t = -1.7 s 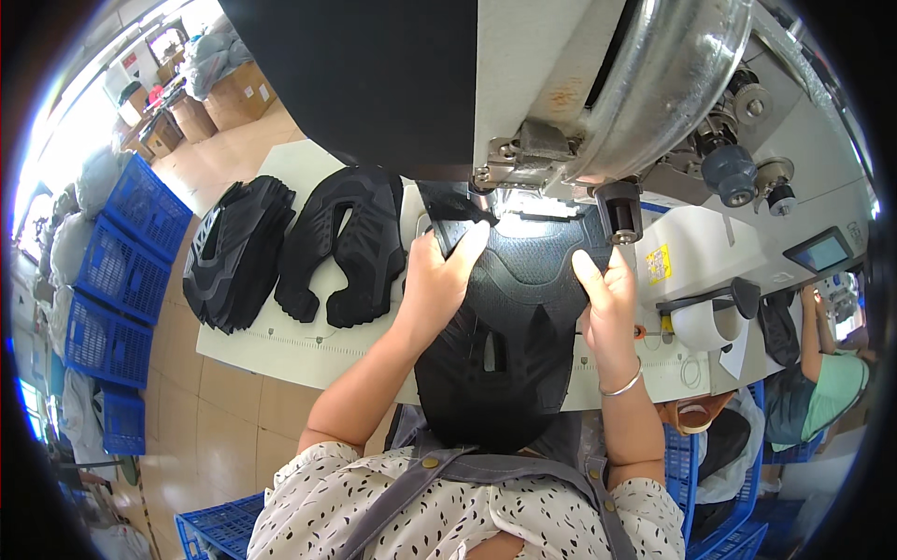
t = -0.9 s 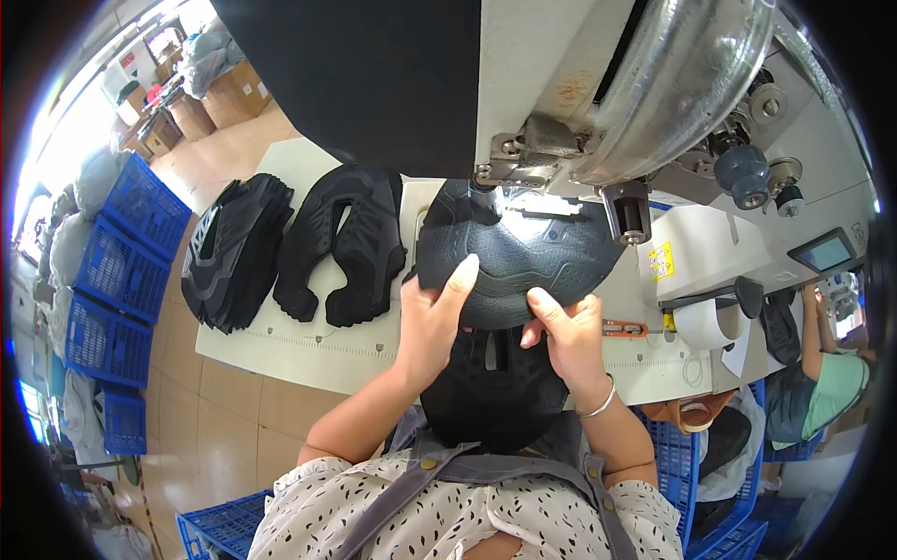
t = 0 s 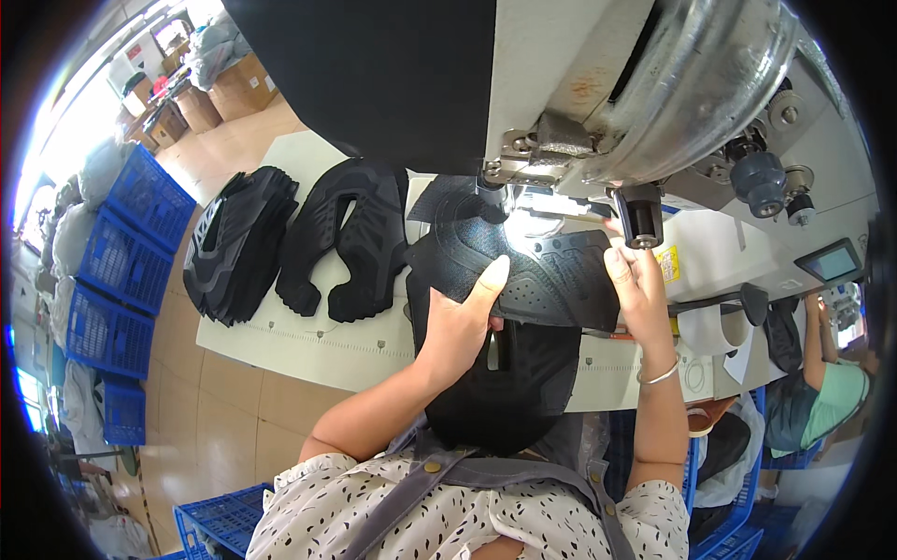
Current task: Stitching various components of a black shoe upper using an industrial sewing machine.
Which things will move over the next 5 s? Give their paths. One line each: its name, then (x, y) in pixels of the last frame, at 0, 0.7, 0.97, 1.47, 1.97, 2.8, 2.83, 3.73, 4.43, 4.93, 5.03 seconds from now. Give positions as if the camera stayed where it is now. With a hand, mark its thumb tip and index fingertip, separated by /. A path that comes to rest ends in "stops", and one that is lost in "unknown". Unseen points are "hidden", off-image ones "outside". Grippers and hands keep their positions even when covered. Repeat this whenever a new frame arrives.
black shoe upper: (512, 273) (522, 266) (521, 262) (526, 260) (526, 259) (524, 268) (523, 272) (505, 266) (518, 255) (514, 227) (513, 225)
left hand: (500, 261)/(505, 264) (502, 253)/(499, 260) (494, 247)/(491, 244) (498, 248)/(493, 243) (490, 243)/(491, 238) (479, 232)/(491, 247) (483, 238)/(496, 255) (466, 276)/(478, 282) (441, 268)/(445, 282) (438, 228)/(448, 233) (436, 227)/(446, 231)
right hand: (613, 250)/(615, 229) (610, 239)/(609, 213) (606, 238)/(606, 213) (604, 234)/(604, 214) (604, 239)/(605, 216) (596, 281)/(597, 251) (593, 286)/(594, 256) (627, 274)/(616, 252) (615, 279)/(613, 250) (606, 246)/(603, 220) (606, 243)/(604, 217)

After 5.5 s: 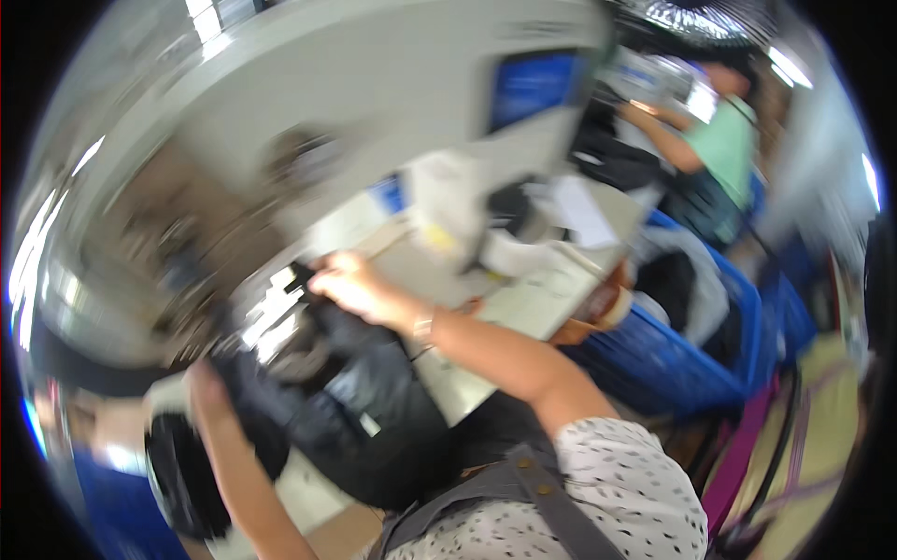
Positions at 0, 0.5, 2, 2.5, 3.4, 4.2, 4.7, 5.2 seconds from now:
black shoe upper: (259, 385) hidden outside (240, 411) (226, 417) stops
black shoe upper: (367, 413) (367, 413) (367, 413) (367, 413) (367, 413) (347, 416) (357, 417) (340, 404)
left hand: (190, 345)/(204, 335) (245, 372)/(260, 357) outside (201, 393)/(196, 399) (345, 445)/(282, 422) (380, 474)/(352, 426) (315, 441)/(345, 410) (293, 434)/(332, 394)
right hand: (323, 283)/(320, 266) (399, 493)/(374, 430) (432, 524)/(408, 514) (468, 413)/(460, 411) (403, 420)/(395, 364) (406, 405)/(400, 354) (410, 376)/(399, 343) (397, 364)/(391, 329)

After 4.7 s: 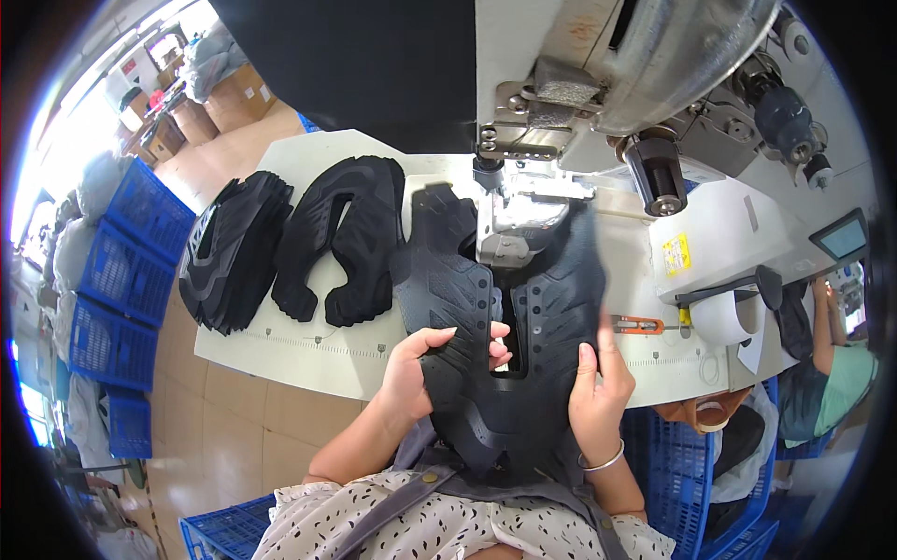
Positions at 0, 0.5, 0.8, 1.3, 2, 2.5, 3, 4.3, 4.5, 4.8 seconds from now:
black shoe upper: (505, 343) (518, 324) (522, 284) (527, 281) (530, 265) (535, 245) (534, 242) (514, 259) (517, 258) (523, 251)
left hand: (446, 333)/(497, 327) (451, 316)/(520, 309) (451, 253)/(514, 244) (462, 243)/(522, 244) (491, 280)/(502, 300) (486, 222)/(496, 220) (483, 221)/(496, 225) (495, 245)/(499, 246) (488, 239)/(491, 237) (495, 232)/(495, 229)
right hand: (583, 347)/(602, 313) (603, 333)/(616, 298) (612, 302)/(627, 262) (611, 294)/(618, 254) (602, 292)/(605, 262) (596, 235)/(598, 215) (576, 262)/(570, 250) (612, 243)/(610, 221) (616, 233)/(614, 210) (619, 230)/(617, 207)

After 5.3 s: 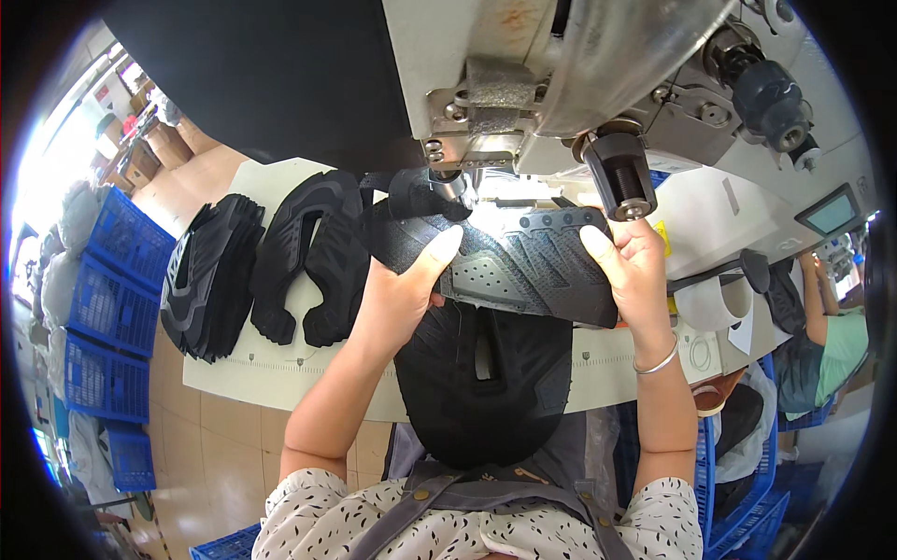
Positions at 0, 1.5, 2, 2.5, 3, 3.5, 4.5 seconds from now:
black shoe upper: (493, 262) (467, 274) (470, 230) (476, 219) (303, 239) (318, 255) (303, 263)
black shoe upper: (485, 375) (485, 375) (485, 375) (485, 375) (485, 375) (485, 375) (501, 361)
left hand: (450, 231)/(448, 221) (419, 314)/(424, 311) (411, 245)/(417, 248) (366, 184)/(395, 190) (274, 244)/(267, 231) (264, 260)/(251, 251) (412, 361)/(410, 367)
right hand: (586, 235)/(583, 203) (585, 325)/(592, 286) (597, 251)/(588, 233) (598, 242)/(590, 222) (561, 260)/(557, 236) (555, 289)/(564, 255) (594, 309)/(573, 287)

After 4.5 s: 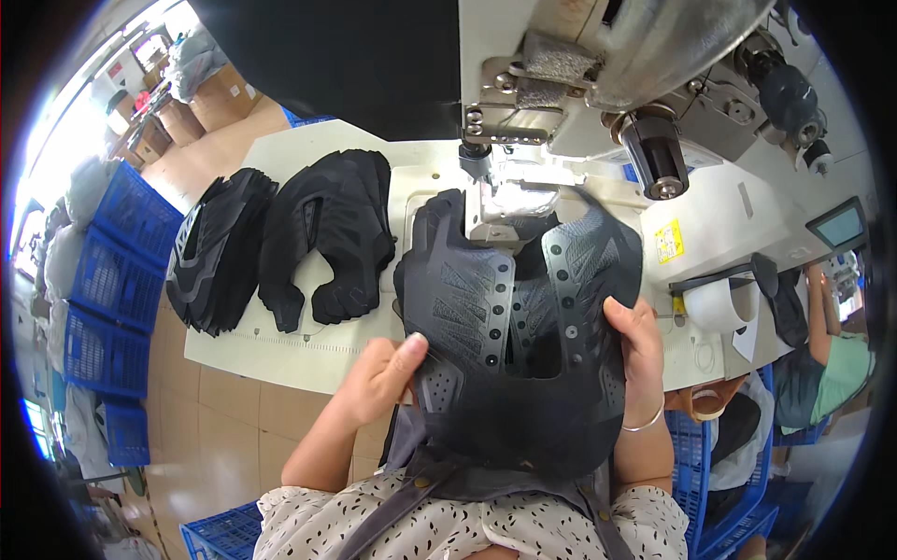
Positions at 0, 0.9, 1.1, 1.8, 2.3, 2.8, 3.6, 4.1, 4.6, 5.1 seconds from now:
black shoe upper: (519, 343) (507, 283) (507, 278) (515, 270) (521, 256) (520, 235) (511, 237) (498, 246) (506, 245) (512, 241)
left hand: (424, 342)/(420, 349) (457, 258)/(483, 224) (457, 249)/(485, 218) (464, 270)/(484, 255) (479, 245)/(490, 255) (462, 174)/(473, 177) (464, 249)/(480, 258) (478, 223)/(485, 213) (482, 207)/(483, 199) (479, 205)/(481, 191)
right hand: (610, 300)/(589, 276) (597, 279)/(587, 232) (597, 277)/(592, 233) (597, 299)/(596, 255) (592, 262)/(588, 242) (561, 244)/(552, 244) (506, 293)/(492, 303) (591, 316)/(586, 293) (615, 225)/(618, 188) (610, 225)/(607, 192)

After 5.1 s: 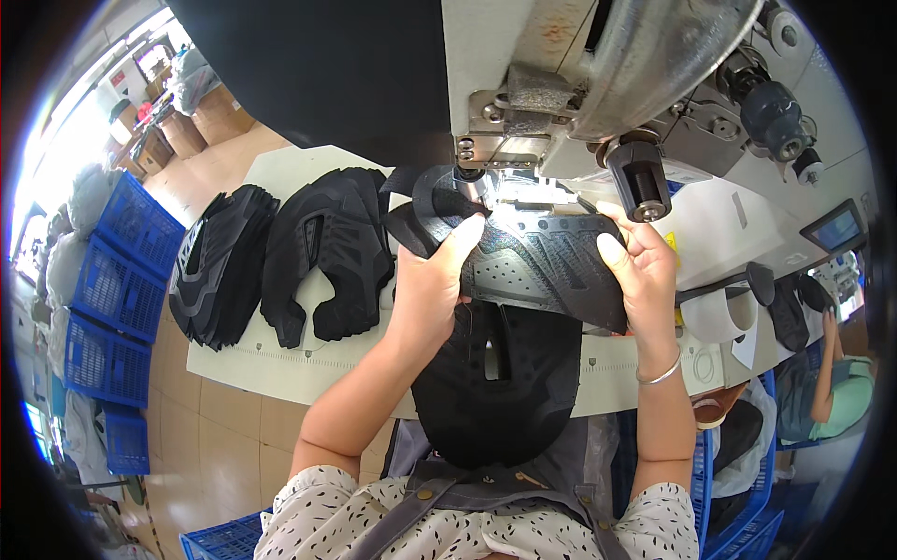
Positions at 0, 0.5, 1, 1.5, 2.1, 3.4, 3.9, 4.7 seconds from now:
black shoe upper: (507, 259) (503, 257) (506, 273) (505, 278) (505, 262) (334, 256) stops
black shoe upper: (496, 375) (496, 375) (496, 375) (496, 375) (496, 375) (496, 375) (496, 375) (499, 346)
left hand: (476, 224)/(478, 210) (475, 205)/(472, 192) (502, 283)/(509, 291) (446, 319)/(464, 315) (430, 281)/(437, 311) (285, 251)/(273, 245) (405, 314)/(377, 253) unknown
right hand: (604, 240)/(601, 208) (602, 248)/(601, 213) (579, 305)/(587, 261) (595, 308)/(607, 272) (616, 287)/(606, 283) (571, 293)/(574, 271) (575, 295)/(577, 267) (587, 269)/(590, 258)

